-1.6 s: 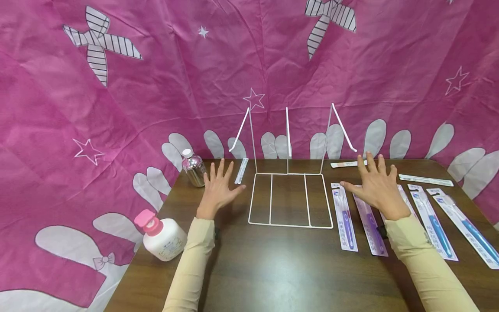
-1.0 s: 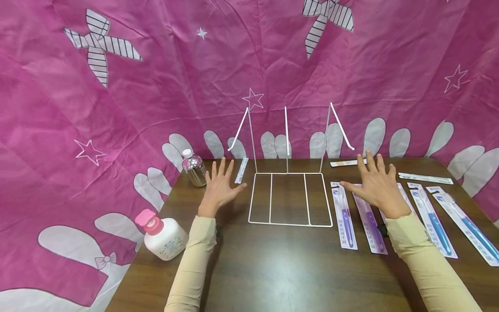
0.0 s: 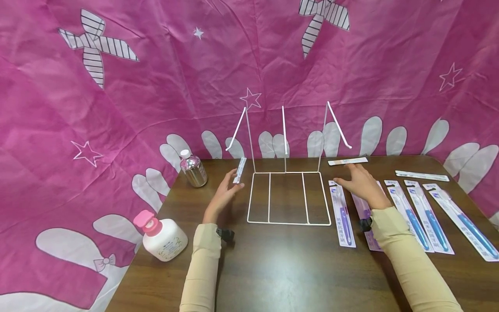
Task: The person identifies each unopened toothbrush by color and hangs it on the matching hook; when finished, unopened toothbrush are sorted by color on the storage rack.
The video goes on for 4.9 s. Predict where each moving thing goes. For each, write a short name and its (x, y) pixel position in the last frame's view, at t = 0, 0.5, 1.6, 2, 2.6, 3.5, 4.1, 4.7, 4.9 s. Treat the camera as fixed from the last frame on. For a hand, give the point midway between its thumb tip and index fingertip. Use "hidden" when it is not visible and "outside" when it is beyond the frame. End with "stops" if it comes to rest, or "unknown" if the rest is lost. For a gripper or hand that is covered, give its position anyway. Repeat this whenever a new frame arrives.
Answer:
purple toothbrush in blister pack: (342, 213) (342, 213) (342, 213) (344, 210) (352, 202) (363, 188) (365, 179) (330, 187) (317, 188)
left hand: (237, 177) (246, 190) (249, 197) stops
right hand: (339, 173) (337, 186) (338, 190) (339, 184) (350, 175) (367, 161) (373, 156) (334, 165) (319, 167)

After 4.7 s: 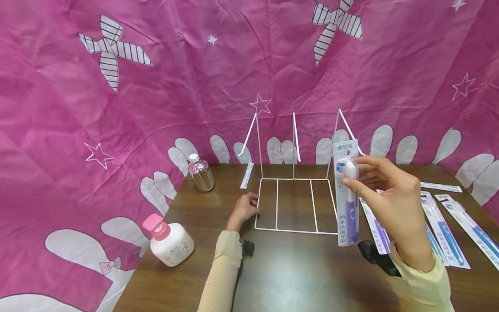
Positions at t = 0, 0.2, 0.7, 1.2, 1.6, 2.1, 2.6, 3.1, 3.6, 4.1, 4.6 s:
purple toothbrush in blister pack: (347, 194) (334, 195) (311, 196) (305, 192) (303, 187) (299, 176) (297, 166) (295, 158) (296, 149) (294, 147) (294, 144)
right hand: (349, 172) (334, 174) (312, 179) (301, 177) (301, 173) (297, 164) (296, 154) (294, 145) (293, 135) (292, 132) (295, 135)

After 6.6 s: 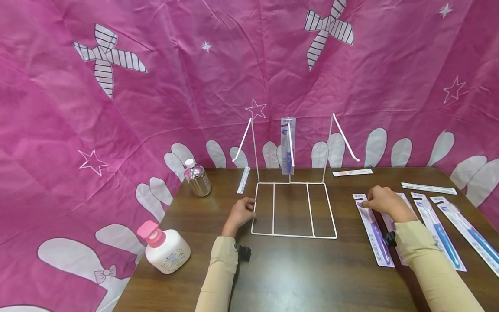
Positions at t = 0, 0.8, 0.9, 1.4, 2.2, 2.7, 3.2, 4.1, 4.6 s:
purple toothbrush in blister pack: (373, 230) (374, 230) (374, 228) (375, 222) (373, 194) (366, 188) (325, 185) (286, 195) (285, 198)
right hand: (365, 207) (368, 205) (369, 204) (371, 196) (382, 173) (386, 164) (366, 165) (310, 178) (297, 182)

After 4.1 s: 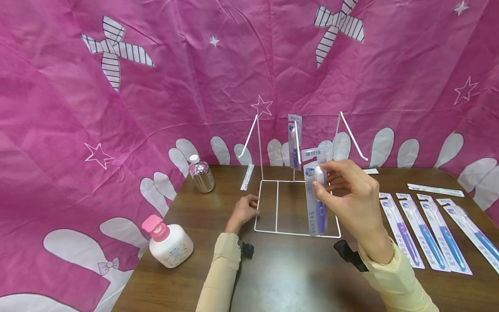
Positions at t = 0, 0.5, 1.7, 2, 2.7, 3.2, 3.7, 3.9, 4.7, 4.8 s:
purple toothbrush in blister pack: (316, 193) (306, 196) (299, 178) (296, 171) (297, 158) (297, 154) stops
right hand: (317, 177) (304, 181) (298, 166) (296, 159) (298, 145) (296, 141) (295, 138) (295, 138) (310, 162) (315, 166)

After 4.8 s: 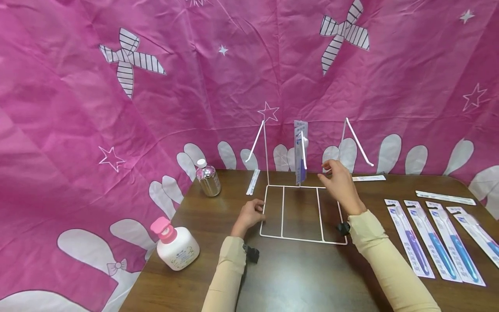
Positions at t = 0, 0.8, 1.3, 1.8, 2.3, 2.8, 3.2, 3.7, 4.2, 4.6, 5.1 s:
purple toothbrush in blister pack: (409, 238) (409, 238) (409, 238) (407, 234) (405, 234) (404, 232) (400, 222) (391, 209) (392, 201) (389, 196) (357, 195)
right hand: (321, 171) (366, 193) (394, 207) (400, 215) (400, 214) (398, 209) (396, 196) (389, 186) (395, 181) (394, 180) (357, 182)

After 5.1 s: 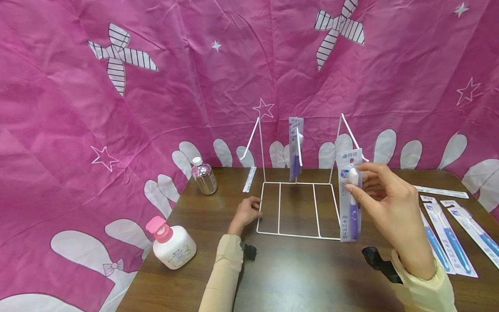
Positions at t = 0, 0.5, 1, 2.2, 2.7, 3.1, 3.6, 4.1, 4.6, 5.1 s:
purple toothbrush in blister pack: (350, 197) (324, 198) (307, 197) (302, 181) (300, 168) (299, 160) (299, 160) (298, 158) stops
right hand: (352, 178) (323, 181) (305, 183) (300, 169) (299, 155) (298, 148) (298, 146) (298, 148) (310, 158) (340, 170)

